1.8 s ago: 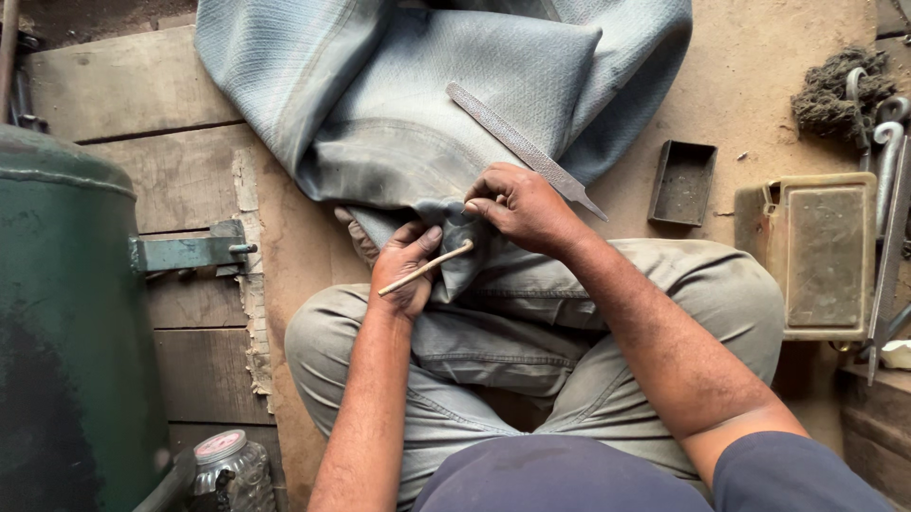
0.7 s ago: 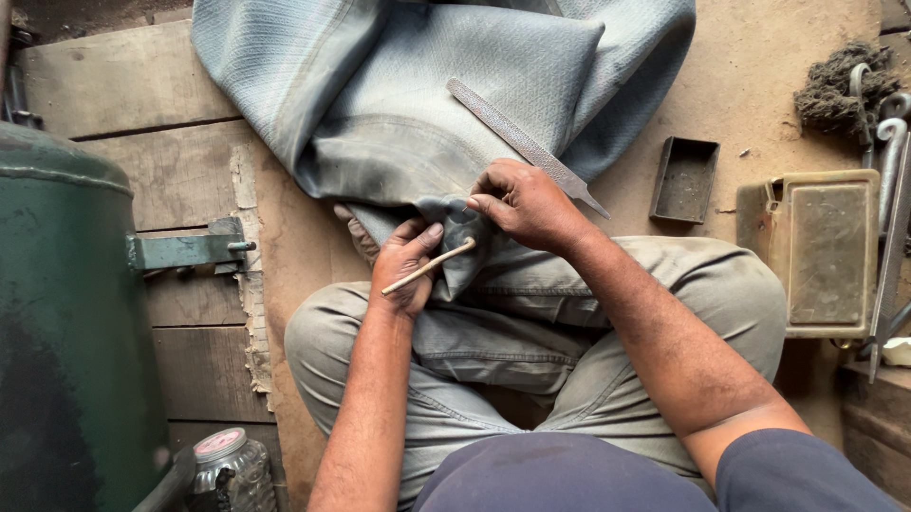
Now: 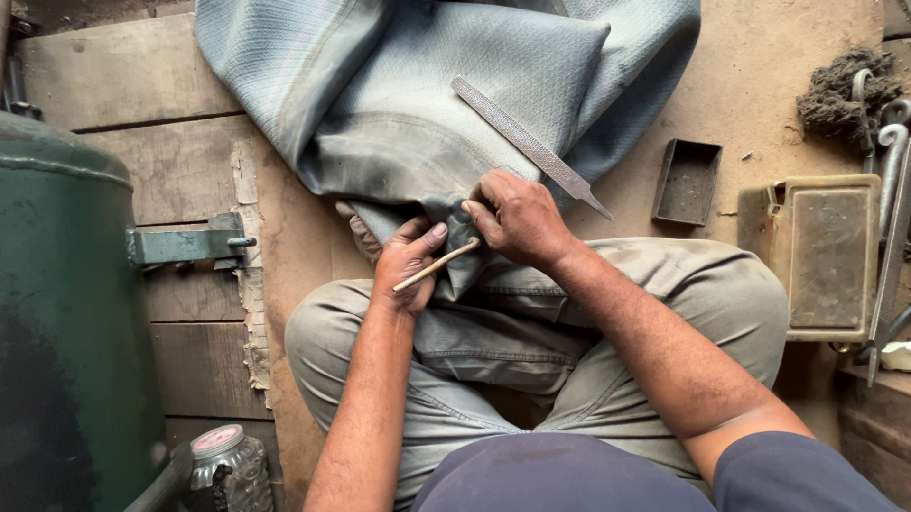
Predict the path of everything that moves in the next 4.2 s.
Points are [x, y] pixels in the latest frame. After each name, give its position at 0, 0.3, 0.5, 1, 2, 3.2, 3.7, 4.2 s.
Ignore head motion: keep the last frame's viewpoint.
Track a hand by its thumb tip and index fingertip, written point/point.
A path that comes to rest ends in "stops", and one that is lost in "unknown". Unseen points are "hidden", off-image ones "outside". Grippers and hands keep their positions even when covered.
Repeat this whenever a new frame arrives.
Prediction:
left hand: [442, 226]/[442, 217] [442, 228]/[444, 218] [438, 229]/[440, 217] [429, 234]/[415, 218] [430, 248]/[439, 202] [431, 228]/[436, 213] [428, 226]/[433, 210] [432, 228]/[437, 199]
right hand: [466, 208]/[482, 205] [462, 209]/[478, 207] [468, 204]/[476, 202] [463, 212]/[474, 206] [481, 192]/[481, 190] [489, 198]/[480, 191] [476, 233]/[472, 205] [466, 224]/[471, 213]

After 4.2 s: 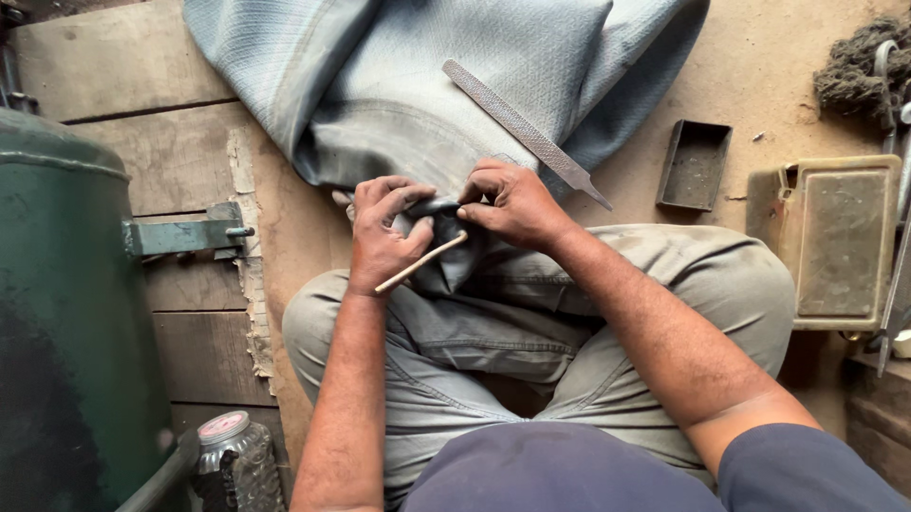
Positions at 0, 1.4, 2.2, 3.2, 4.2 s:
left hand: [425, 221]/[428, 191] [442, 205]/[441, 201] [436, 200]/[433, 202] stops

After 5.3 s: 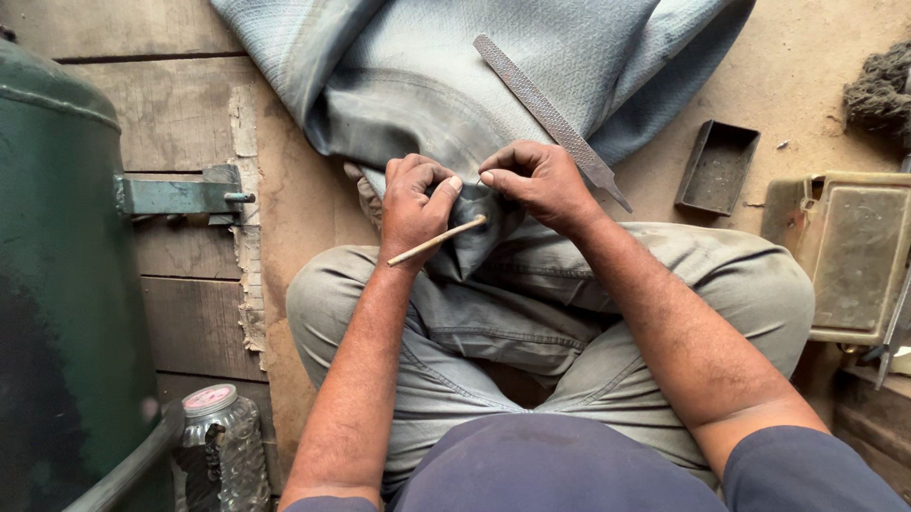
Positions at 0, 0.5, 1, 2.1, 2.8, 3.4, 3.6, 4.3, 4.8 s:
left hand: [455, 183]/[452, 185] [456, 183]/[452, 184] [455, 183]/[453, 186] [455, 182]/[453, 184] [455, 185]/[453, 185] [455, 183]/[452, 186] [456, 183]/[452, 186] [455, 185]/[452, 187] [448, 194]/[436, 170]

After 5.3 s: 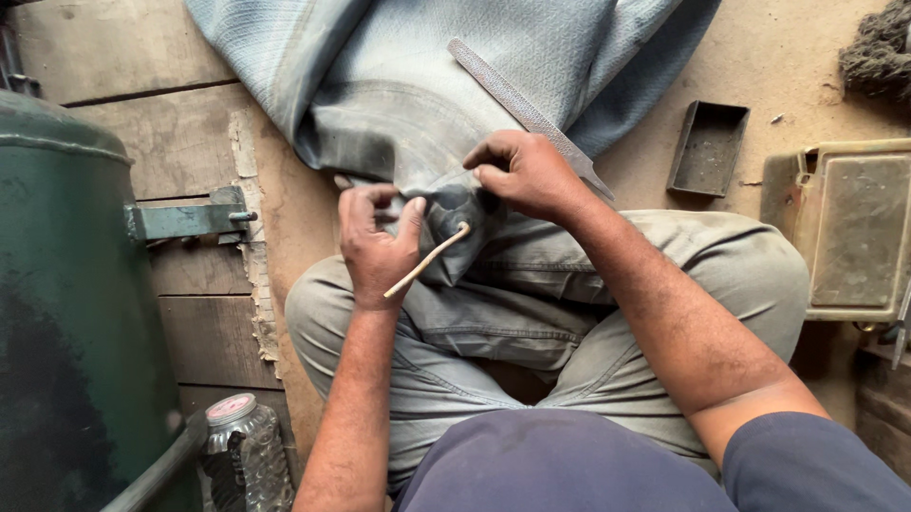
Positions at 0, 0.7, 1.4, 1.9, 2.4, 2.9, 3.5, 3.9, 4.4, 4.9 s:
left hand: [419, 203]/[398, 194] [425, 179]/[437, 171] [424, 176]/[435, 165] [420, 173]/[439, 162] [419, 174]/[438, 166] [424, 174]/[440, 167] [422, 173]/[445, 165] [424, 172]/[442, 168] [427, 181]/[441, 169] [446, 210]/[456, 191]
right hand: [482, 170]/[468, 162] [462, 209]/[464, 180] [460, 208]/[462, 177] [461, 211]/[466, 177] [460, 210]/[467, 175] [465, 210]/[470, 178] [463, 211]/[467, 177] [477, 180]/[462, 168] [475, 173]/[469, 166] [479, 176]/[478, 174]

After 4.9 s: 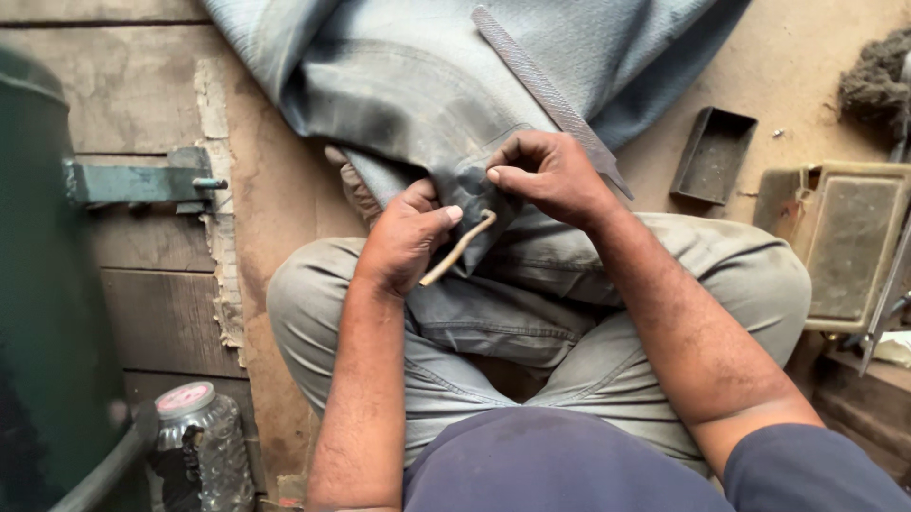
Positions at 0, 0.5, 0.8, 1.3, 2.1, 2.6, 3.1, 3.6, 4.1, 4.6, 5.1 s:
small thin metal pin: hidden [488, 165] [487, 173] [489, 173] [484, 177] [485, 175] [486, 176] [483, 178] [480, 180] [476, 183] [487, 163]
left hand: [455, 208]/[466, 188] [448, 206]/[459, 179] [448, 213]/[461, 189] [455, 207]/[463, 177] [456, 207]/[458, 164] [456, 207]/[457, 168] [456, 207]/[458, 169] [460, 212]/[460, 172] [457, 214]/[458, 170] [447, 195]/[453, 172] [445, 189]/[453, 163]

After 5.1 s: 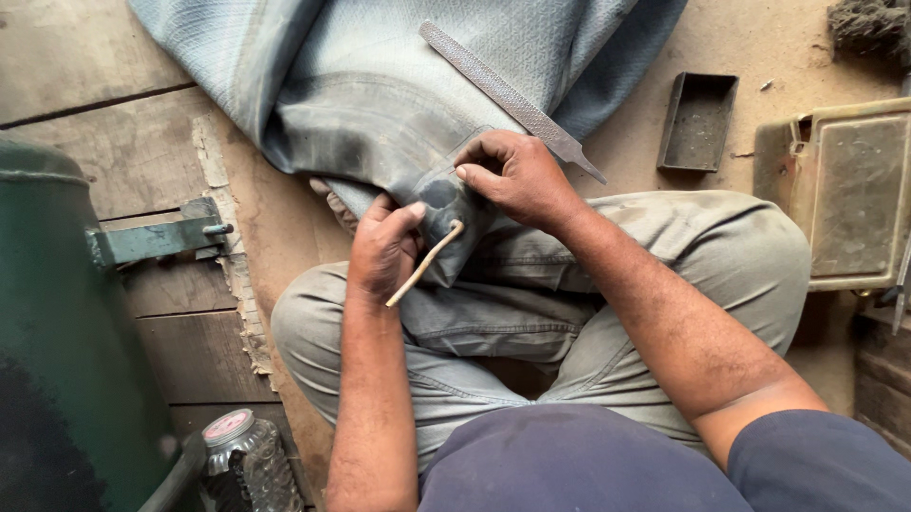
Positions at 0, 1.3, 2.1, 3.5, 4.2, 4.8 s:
small thin metal pin: [453, 174] [456, 159] stops
left hand: [416, 205]/[423, 177] [407, 166]/[427, 157] [410, 167]/[432, 164] [413, 165]/[431, 158] [408, 166]/[436, 160] [406, 169]/[433, 160]
right hand: [462, 171]/[462, 165] [467, 153]/[468, 156] [466, 149]/[467, 154] [464, 155]/[468, 155] [472, 142]/[470, 144] [472, 144]/[472, 146]

